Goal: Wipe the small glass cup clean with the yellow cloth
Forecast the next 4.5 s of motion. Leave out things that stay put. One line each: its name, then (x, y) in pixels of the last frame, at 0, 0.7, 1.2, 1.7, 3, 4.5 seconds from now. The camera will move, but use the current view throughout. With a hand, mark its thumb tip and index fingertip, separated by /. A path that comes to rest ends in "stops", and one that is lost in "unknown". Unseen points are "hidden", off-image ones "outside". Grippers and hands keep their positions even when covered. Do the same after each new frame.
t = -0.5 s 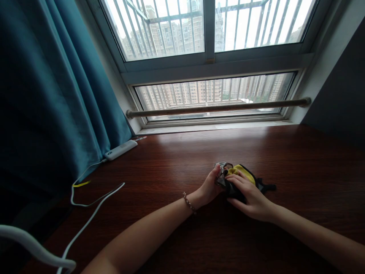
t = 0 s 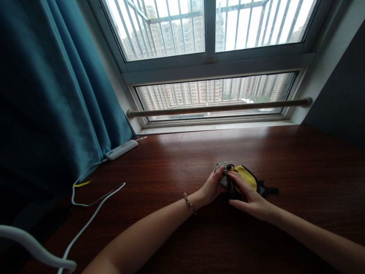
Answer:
small glass cup: (223, 174) (218, 170) (223, 179) (226, 167) (218, 168) (207, 163)
yellow cloth with dark edging: (246, 181) (241, 174) (242, 174) (241, 181) (248, 178) (237, 186)
left hand: (222, 168)/(232, 169) (210, 161)/(225, 169) (217, 163)/(230, 180) (219, 164)/(235, 176) (207, 158)/(229, 171) (196, 158)/(214, 162)
right hand: (230, 202)/(227, 174) (231, 189)/(227, 174) (233, 195)/(231, 172) (234, 209)/(221, 193) (254, 165)/(254, 153) (236, 180)/(236, 165)

